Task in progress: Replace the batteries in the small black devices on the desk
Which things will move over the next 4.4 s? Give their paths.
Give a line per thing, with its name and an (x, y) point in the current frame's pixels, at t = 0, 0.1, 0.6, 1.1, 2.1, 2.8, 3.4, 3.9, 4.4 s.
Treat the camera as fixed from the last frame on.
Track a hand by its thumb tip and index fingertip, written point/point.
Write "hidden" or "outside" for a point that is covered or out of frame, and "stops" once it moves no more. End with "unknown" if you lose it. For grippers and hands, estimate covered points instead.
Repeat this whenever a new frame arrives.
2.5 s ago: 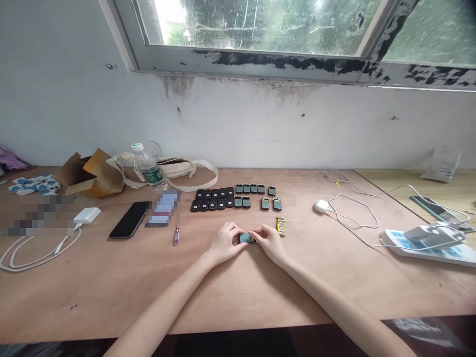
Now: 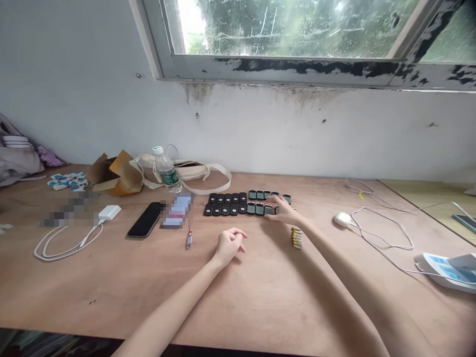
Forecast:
small black device with gray-green panel: (260, 209) (260, 209) (260, 209) (258, 245) (260, 248) (257, 249) stops
small yellow battery: (297, 247) (297, 247) (297, 247) (297, 247) (297, 247) (274, 245) (264, 244) (260, 248) (263, 249)
left hand: (240, 235)/(245, 251) (239, 235)/(242, 251) (238, 230)/(244, 218) (229, 226)/(234, 220) (252, 241)/(253, 229) (259, 256)/(263, 238) (256, 255)/(260, 237) (256, 253)/(260, 240) (253, 247)/(255, 240)
right hand: (267, 215)/(265, 201) (264, 215)/(262, 201) (258, 214)/(259, 199) (257, 255)/(257, 230) (299, 247)/(298, 248) (277, 246)/(276, 245) (265, 240)/(264, 239) (261, 242)/(260, 244) (263, 239)/(263, 242)

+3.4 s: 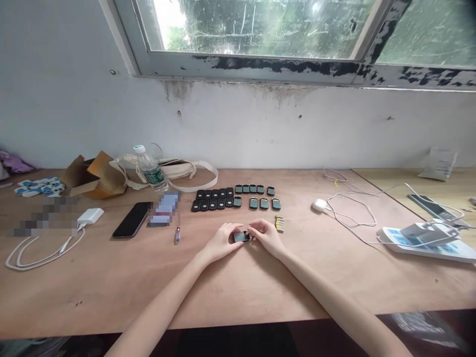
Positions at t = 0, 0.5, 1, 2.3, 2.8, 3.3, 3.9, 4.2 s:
left hand: (242, 243)/(246, 226) (242, 241)/(245, 229) (239, 236)/(241, 230) (241, 240)/(241, 231) (246, 237)/(243, 226) (243, 231)/(241, 226) (242, 241)/(243, 231) (241, 244)/(243, 231)

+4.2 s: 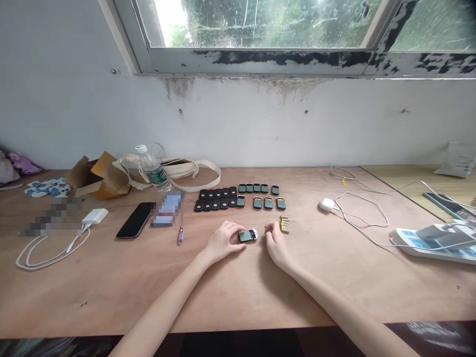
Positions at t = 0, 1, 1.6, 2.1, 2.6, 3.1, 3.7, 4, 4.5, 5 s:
small black device with gray-green panel: (248, 236) (248, 236) (248, 235) (248, 235) (248, 236) (248, 236) (250, 239) (250, 201) stops
small black device with gray-green panel: (240, 201) (240, 201) (240, 201) (240, 201) (240, 201) (240, 201) (240, 201) (240, 201) (240, 201) (243, 231)
left hand: (245, 245)/(247, 233) (243, 242)/(243, 241) (244, 241)/(243, 241) (244, 241)/(242, 241) (245, 241)/(243, 241) (245, 241)/(242, 241) (236, 225)/(239, 228) (233, 224)/(239, 223) (234, 226)/(240, 224) (229, 225)/(234, 222)
right hand: (268, 232)/(266, 230) (249, 227)/(251, 229) (250, 226)/(252, 231) (252, 225)/(254, 234) (249, 229)/(251, 231) (252, 228)/(251, 234) (248, 247)/(251, 218) (247, 209)/(250, 189) (243, 207)/(239, 191) (240, 236)/(243, 218)

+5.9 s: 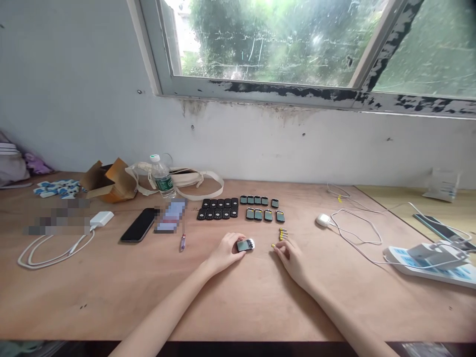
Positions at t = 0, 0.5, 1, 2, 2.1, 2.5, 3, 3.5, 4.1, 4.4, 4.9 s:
small black device with gray-green panel: (245, 245) (247, 244) (248, 244) (249, 244) (250, 244) (251, 253) (243, 211) stops
small yellow battery: (274, 247) (255, 235) (254, 243) (254, 243) (255, 243) (252, 246) hidden hidden hidden hidden hidden
left hand: (243, 252)/(247, 240) (243, 251)/(243, 249) (246, 250)/(246, 251) (247, 250)/(246, 252) (248, 252)/(246, 249) (240, 235)/(243, 242) (235, 232)/(238, 240) stops
right hand: (275, 247)/(275, 249) (255, 230)/(254, 230) (252, 236)/(252, 239) (253, 235)/(252, 238) (257, 234)/(253, 237) (250, 264)/(252, 237) (240, 216)/(243, 200) (259, 201)/(263, 190) (275, 209)/(274, 196) stops

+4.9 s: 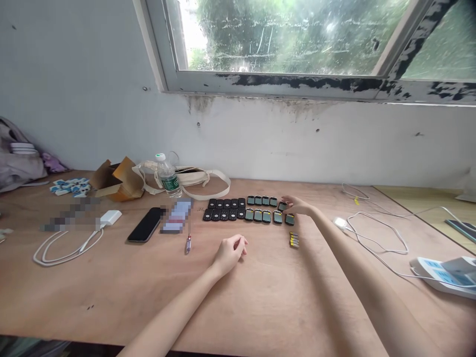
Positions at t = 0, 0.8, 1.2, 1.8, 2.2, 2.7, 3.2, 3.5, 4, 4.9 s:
small black device with gray-green panel: (283, 206) (256, 248) (256, 249) (257, 248) (258, 248) (257, 249) (257, 250) (257, 250) (258, 248) (259, 258)
small yellow battery: (295, 246) (295, 246) (293, 245) (281, 250) (264, 244) (263, 248) (261, 249) (262, 249) (262, 248) (260, 252)
left hand: (245, 238)/(247, 246) (247, 246)/(252, 239) (254, 258)/(254, 252) (252, 255)/(254, 254) (253, 254)/(254, 253) (254, 255)/(254, 256) (255, 256)/(254, 256) (255, 256)/(253, 257) (255, 257)/(255, 252) (247, 245)/(248, 244)
right hand: (283, 212)/(279, 198) (252, 251)/(256, 238) (292, 247)/(289, 243) (282, 251)/(278, 252) (265, 237)/(262, 239) (260, 240)/(262, 245) (261, 242)/(264, 251) (259, 242)/(261, 245) (264, 242)/(260, 247) (254, 268)/(256, 252)

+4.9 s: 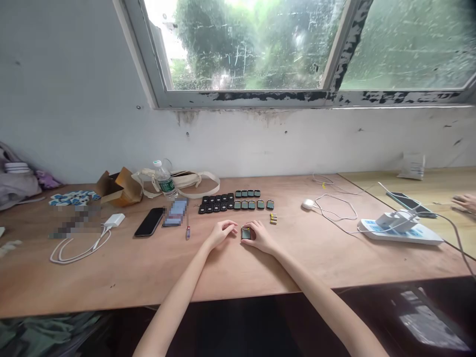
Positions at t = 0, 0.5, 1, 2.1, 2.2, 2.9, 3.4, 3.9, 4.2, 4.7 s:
small black device with gray-green panel: (246, 234) (246, 235) (254, 216) (264, 192) stops
small black device with gray-green panel: (257, 193) (257, 193) (257, 193) (256, 193) (253, 201) (241, 226) stops
small yellow battery: (273, 223) (273, 223) (273, 223) (273, 223) (273, 223) (273, 222) (271, 220) (255, 220) (245, 218) (244, 221)
left hand: (236, 225)/(237, 226) (236, 226)/(238, 227) (235, 224)/(237, 226) (232, 218)/(235, 222) (231, 217)/(234, 221) (241, 235)/(240, 223) (238, 231)/(239, 226) stops
right hand: (243, 242)/(244, 230) (244, 243)/(243, 227) (253, 221)/(255, 208) (255, 196)/(257, 183) (251, 204)/(253, 191) (271, 222)/(269, 222) (270, 220)/(269, 223) (255, 220)/(251, 222) (246, 215)/(244, 219) (245, 216)/(246, 220)

